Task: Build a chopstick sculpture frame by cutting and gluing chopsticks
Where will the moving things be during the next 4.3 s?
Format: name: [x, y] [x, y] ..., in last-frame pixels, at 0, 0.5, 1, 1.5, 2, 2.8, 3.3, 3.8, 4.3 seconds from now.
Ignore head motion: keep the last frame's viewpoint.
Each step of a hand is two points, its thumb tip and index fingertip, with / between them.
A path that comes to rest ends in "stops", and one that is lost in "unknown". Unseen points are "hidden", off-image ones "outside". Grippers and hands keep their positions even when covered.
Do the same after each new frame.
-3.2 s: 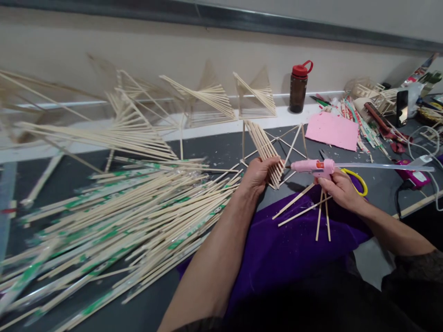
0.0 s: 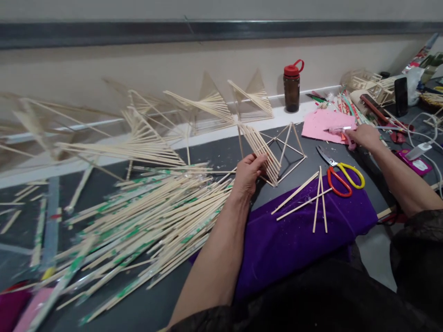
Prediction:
right hand: [347, 132]/[355, 136] [296, 141]/[293, 114] [292, 140]/[285, 134] [296, 124]/[292, 134] [273, 130]/[265, 129] [271, 130]/[262, 128] [276, 135]/[271, 135] [275, 138]/[271, 137] [286, 129]/[281, 127]

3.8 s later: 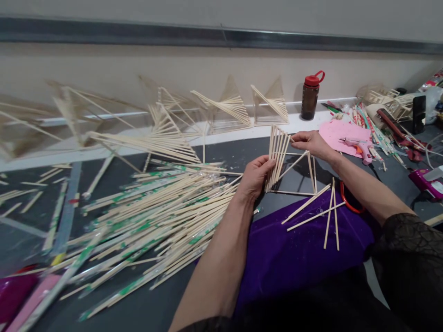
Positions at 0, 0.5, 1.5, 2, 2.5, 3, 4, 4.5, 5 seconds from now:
left hand: [280, 162]/[279, 161] [281, 164]/[278, 159] [299, 220]/[304, 218] [289, 203]/[288, 203] [295, 207]/[293, 205] [299, 211]/[297, 205] [298, 213]/[296, 206] [300, 213]/[298, 209] [299, 211]/[295, 205]
right hand: [292, 146]/[288, 144] [303, 138]/[298, 135] [335, 224]/[329, 222] [259, 211]/[259, 205] [232, 199]/[232, 195] [243, 197]/[244, 194] [222, 198]/[222, 189] [225, 225]/[228, 210] [237, 217]/[233, 209]

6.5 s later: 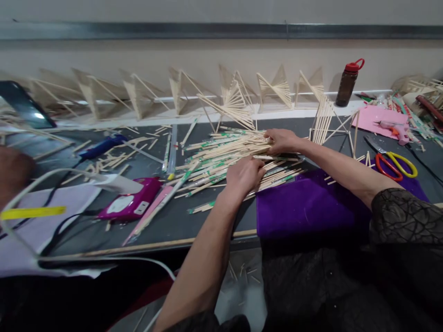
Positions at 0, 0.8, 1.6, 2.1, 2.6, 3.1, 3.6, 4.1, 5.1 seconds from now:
bare wooden chopstick: hidden hidden [266, 143] [266, 151] [290, 153] [288, 152] [287, 147] [296, 142] [299, 153]
bunch of bare chopsticks: [253, 141] [272, 143] hidden hidden hidden hidden hidden hidden hidden
bare wooden chopstick: hidden hidden [270, 138] [267, 155] [289, 157] [293, 159] [295, 167] [295, 169] [298, 173]
bare wooden chopstick: hidden hidden hidden hidden [292, 159] [297, 157] [300, 163] [300, 165] [303, 169]
left hand: [264, 168]/[263, 171] [262, 169]/[263, 169] [256, 160]/[257, 161] [272, 141]/[267, 141] [297, 148]/[289, 151] [296, 148]/[290, 154] [294, 144]/[293, 150] [297, 144]/[297, 149] [304, 159]/[305, 160]
right hand: [270, 152]/[265, 139] [291, 147]/[286, 139] [280, 177]/[279, 177] [280, 155]/[278, 157] [289, 137]/[288, 142] [295, 144]/[294, 148] [294, 130]/[294, 142] [297, 114]/[299, 120] [303, 114]/[305, 127]

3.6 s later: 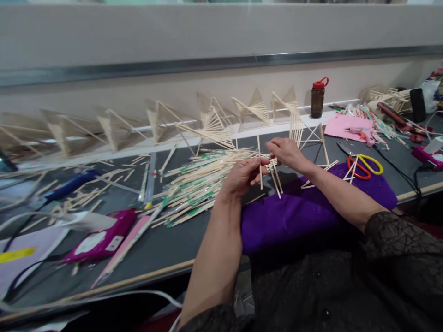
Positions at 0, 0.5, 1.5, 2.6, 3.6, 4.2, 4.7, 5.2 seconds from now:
bare wooden chopstick: [260, 163] [267, 158] [272, 167] [304, 128] [302, 141] stops
bare wooden chopstick: [275, 180] [275, 182] [277, 185] hidden [270, 171] stops
bare wooden chopstick: [278, 176] [277, 177] [279, 181] hidden [272, 163] stops
left hand: [265, 160]/[268, 165] [268, 159]/[271, 164] [275, 172]/[278, 172] [297, 153]/[299, 159] [292, 155]/[303, 153] [295, 155]/[303, 154] [296, 154]/[303, 155] [297, 151]/[303, 155]
right hand: [266, 147]/[269, 157] [265, 133]/[268, 138] [272, 131]/[275, 143] [307, 94]/[308, 95] [302, 116]/[304, 117] [304, 119]/[304, 120] [302, 121]/[301, 122] [302, 122]/[301, 123]

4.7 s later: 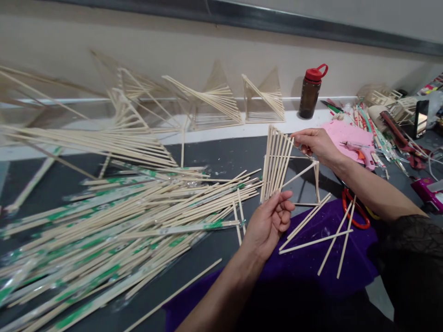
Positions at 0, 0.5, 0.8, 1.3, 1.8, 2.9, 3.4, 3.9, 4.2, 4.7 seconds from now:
bare wooden chopstick: [286, 165] [288, 166] [291, 165] [317, 220] [313, 231] [313, 231] [313, 231] hidden hidden hidden
bare wooden chopstick: [316, 242] [316, 242] [316, 242] [316, 242] [316, 242] [316, 242] [302, 259] [304, 242] stops
left hand: [280, 191]/[290, 196] [282, 191]/[291, 197] [283, 195]/[291, 200] [278, 258]/[283, 271] [269, 233]/[267, 243] [238, 248]/[242, 239] [140, 220]/[152, 211] [177, 223]/[183, 221] [170, 232]/[175, 219] [39, 219]/[42, 208]
right hand: [293, 138]/[290, 139] [292, 139]/[292, 141] [293, 141]/[294, 142] [300, 138]/[297, 140] [304, 144]/[301, 144] [342, 256]/[327, 253] [316, 254]/[311, 256] [314, 239]/[307, 237] stops

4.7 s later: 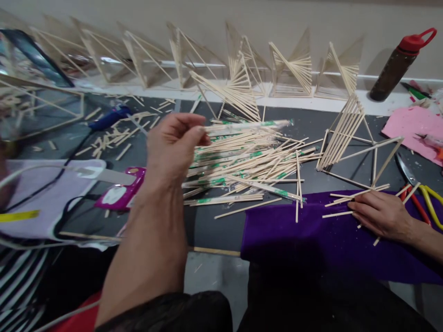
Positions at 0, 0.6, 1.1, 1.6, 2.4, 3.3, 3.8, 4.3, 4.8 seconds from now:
bare wooden chopstick: hidden hidden hidden hidden hidden [293, 121] [374, 148] [362, 133] [353, 138]
chopstick pair in green-printed wrapper: [246, 127] hidden hidden [257, 131] [254, 136] stops
left hand: [205, 126]/[205, 121] [276, 167]/[275, 164] [270, 166]/[270, 167] [242, 139]/[239, 138] [271, 158]/[269, 159] [296, 145]/[289, 149] [375, 171]/[359, 174] [346, 156]/[342, 168] [331, 157]/[346, 172]
right hand: [356, 213]/[350, 209] [355, 212]/[349, 208] [355, 212]/[349, 207] [356, 211]/[350, 207] [354, 212]/[349, 207] [383, 201]/[370, 200] [407, 100]/[390, 102] [377, 94]/[374, 102] [369, 106]/[371, 112]

